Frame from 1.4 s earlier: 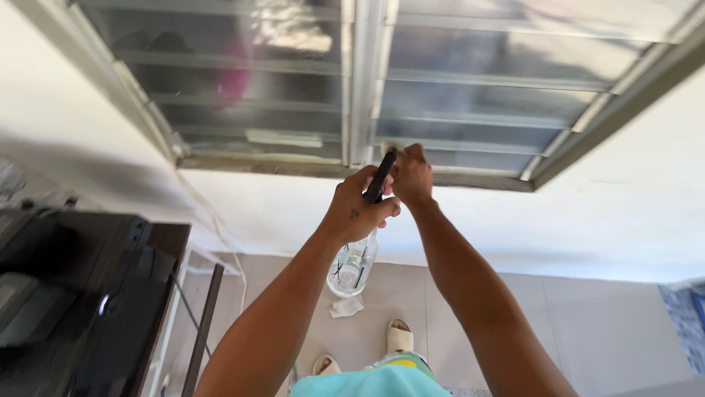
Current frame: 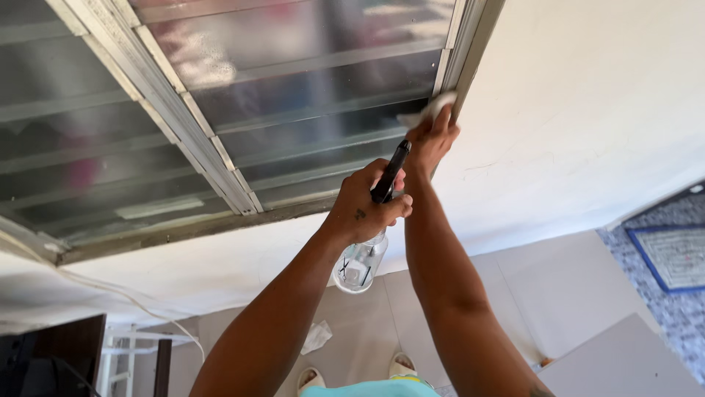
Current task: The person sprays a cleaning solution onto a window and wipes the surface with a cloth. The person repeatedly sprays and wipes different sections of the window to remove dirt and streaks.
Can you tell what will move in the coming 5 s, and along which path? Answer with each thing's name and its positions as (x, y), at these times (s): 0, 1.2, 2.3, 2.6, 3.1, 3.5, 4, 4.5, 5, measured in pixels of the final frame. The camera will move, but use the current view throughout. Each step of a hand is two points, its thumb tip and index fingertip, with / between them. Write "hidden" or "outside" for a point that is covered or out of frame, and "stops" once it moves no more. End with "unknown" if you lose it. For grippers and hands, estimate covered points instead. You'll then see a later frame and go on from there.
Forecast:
clear spray bottle with black nozzle: (365, 240) (342, 224) (370, 165) (361, 168) (342, 206) (336, 224) (340, 229) (330, 243) (321, 262)
white wiping cloth: (434, 108) (430, 64) outside outside (463, 21) (433, 113) (432, 148) (421, 180) (397, 187)
left hand: (409, 200)/(401, 184) (390, 180)/(386, 160) (431, 98)/(430, 60) (425, 102)/(423, 67) (400, 156)/(396, 138) (393, 183)/(391, 163) (393, 197)/(393, 183) (377, 204)/(374, 188) (349, 220)/(342, 203)
right hand: (431, 121)/(445, 108) (445, 72)/(455, 54) outside outside (458, 60)/(456, 12) (418, 138)/(427, 112) (410, 165)/(424, 151) (413, 188)/(419, 183) (396, 198)/(397, 192)

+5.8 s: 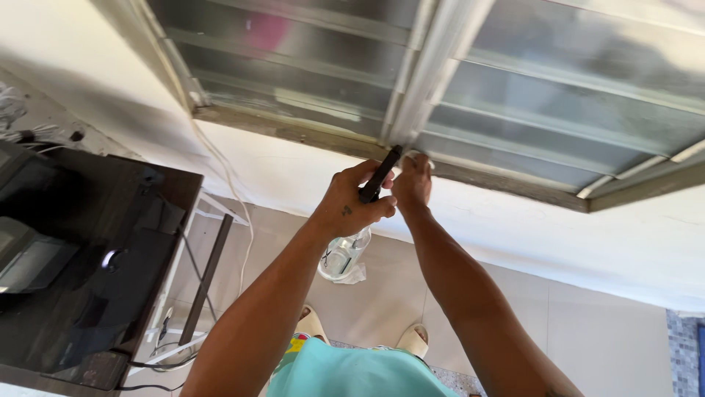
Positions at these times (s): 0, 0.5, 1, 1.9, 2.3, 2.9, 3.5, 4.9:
clear spray bottle with black nozzle: (350, 238) (314, 232) (297, 227) (290, 229) (317, 221) (334, 200) (354, 188) (372, 123)
white wiping cloth: (415, 159) (396, 116) (404, 108) (439, 51) (421, 82) outside outside hidden
left hand: (393, 204)/(390, 184) (361, 197)/(360, 176) (347, 195)/(334, 182) (344, 191)/(341, 172) (380, 173)/(376, 144) (408, 142)/(402, 112) (441, 117)/(429, 80) outside
right hand: (403, 174)/(402, 165) (390, 126)/(397, 112) (391, 123)/(398, 111) (420, 75)/(431, 44) (409, 101)/(408, 83) (467, 14)/outside outside unknown

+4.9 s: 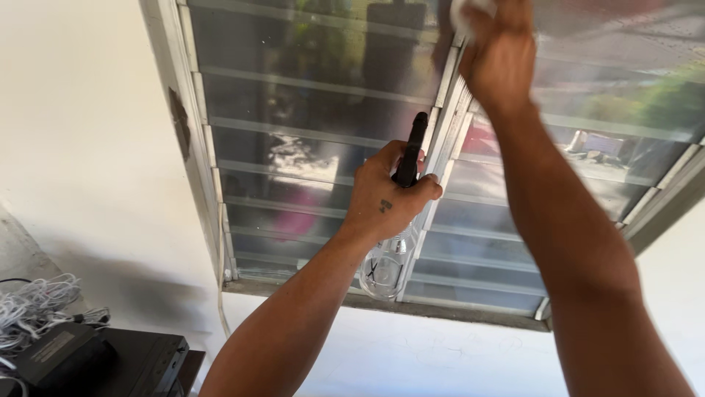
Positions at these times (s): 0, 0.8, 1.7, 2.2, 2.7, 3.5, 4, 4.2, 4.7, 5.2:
clear spray bottle with black nozzle: (390, 238) (388, 220) (269, 183) (176, 171) (173, 180) (192, 187) (280, 206) (327, 217) (374, 240) (287, 220)
white wiping cloth: (469, 13) (412, 34) outside outside outside (191, 29) (310, 44) (389, 44) (424, 99) (315, 99)
left hand: (437, 183)/(419, 160) (427, 157)/(405, 139) (292, 112)/(271, 103) (187, 95)/(174, 90) (185, 104)/(177, 101) (207, 114)/(197, 105) (301, 142)/(287, 128) (347, 154)/(334, 138) (400, 182)/(385, 168) (311, 165)/(297, 151)
right hand: (488, 42)/(470, 17) (424, 60)/(403, 40) (264, 21)/outside (172, 21)/outside (191, 3)/outside (200, 73)/(173, 43) (312, 86)/(295, 52) (377, 84)/(372, 51) (431, 136)/(418, 115) (312, 158)/(302, 113)

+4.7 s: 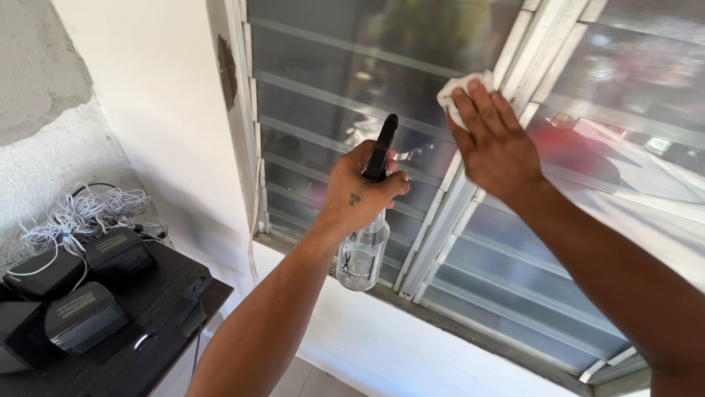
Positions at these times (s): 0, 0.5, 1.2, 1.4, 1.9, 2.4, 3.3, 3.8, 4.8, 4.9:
clear spray bottle with black nozzle: (363, 232) (288, 190) (222, 172) (227, 177) (325, 225) (348, 255) (237, 203) (247, 210) (342, 272) (334, 269)
white wiping cloth: (465, 96) (350, 78) (262, 55) (261, 53) (393, 84) (444, 153) (275, 107) (281, 109) (423, 193) (412, 192)
left hand: (404, 179)/(395, 162) (321, 143)/(314, 127) (250, 126)/(247, 116) (254, 132)/(254, 119) (362, 173)/(353, 157) (388, 207)/(380, 189) (267, 163)/(265, 151) (277, 170)/(276, 157) (378, 230)/(369, 213) (373, 228)/(363, 212)
right hand: (465, 138)/(454, 112) (335, 137)/(335, 90) (275, 116)/(256, 69) (266, 116)/(254, 70) (383, 135)/(379, 93) (444, 194)/(437, 172) (277, 155)/(266, 119) (284, 164)/(284, 136) (421, 228)/(409, 204) (407, 237)/(396, 201)

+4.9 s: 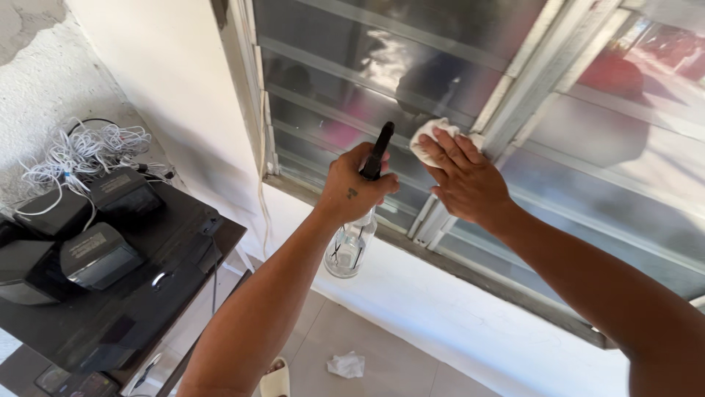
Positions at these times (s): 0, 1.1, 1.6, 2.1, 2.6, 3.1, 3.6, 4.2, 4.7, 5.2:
clear spray bottle with black nozzle: (351, 224) (250, 186) (333, 236) (326, 256) (262, 213) (233, 205) (309, 250) (326, 261) (255, 229) (248, 232)
white wiping cloth: (441, 141) (295, 91) (416, 136) (423, 174) (336, 141) (279, 116) (387, 161) (416, 199) (316, 166) (304, 156)
left hand: (397, 181)/(385, 163) (288, 150)/(287, 137) (372, 202)/(368, 187) (368, 222)/(363, 202) (301, 186)/(302, 171) (272, 175)/(273, 158) (347, 219)/(346, 203) (365, 231)/(363, 211) (292, 201)/(291, 190) (285, 205)/(284, 193)
right hand: (430, 191)/(421, 151) (294, 145)/(284, 100) (416, 168)/(406, 154) (421, 207)/(415, 186) (336, 169)/(326, 150) (276, 136)/(266, 111) (391, 189)/(379, 174) (410, 228)/(405, 205) (320, 197)/(317, 182) (308, 182)/(303, 168)

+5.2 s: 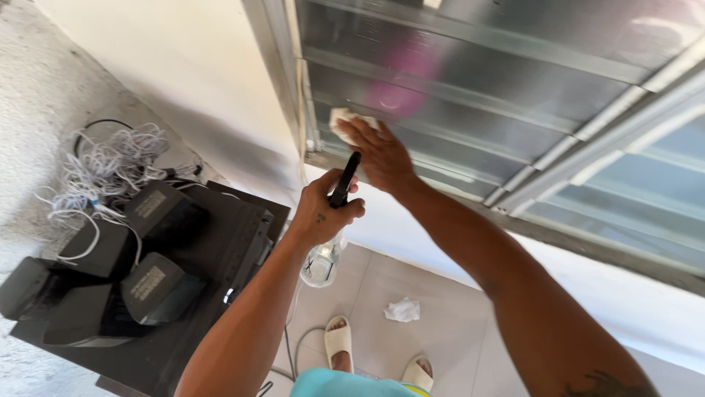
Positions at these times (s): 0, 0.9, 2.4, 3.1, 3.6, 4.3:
clear spray bottle with black nozzle: (325, 243) (381, 279) (256, 191) (231, 110) (230, 81) (217, 157)
white wiping cloth: (350, 125) (456, 185) outside outside outside outside
left hand: (362, 205)/(354, 187) (417, 243)/(407, 226) (290, 136)/(282, 117) outside outside (253, 57)/(241, 44)
right hand: (360, 156)/(351, 140) (452, 185)/(466, 175) outside outside unknown

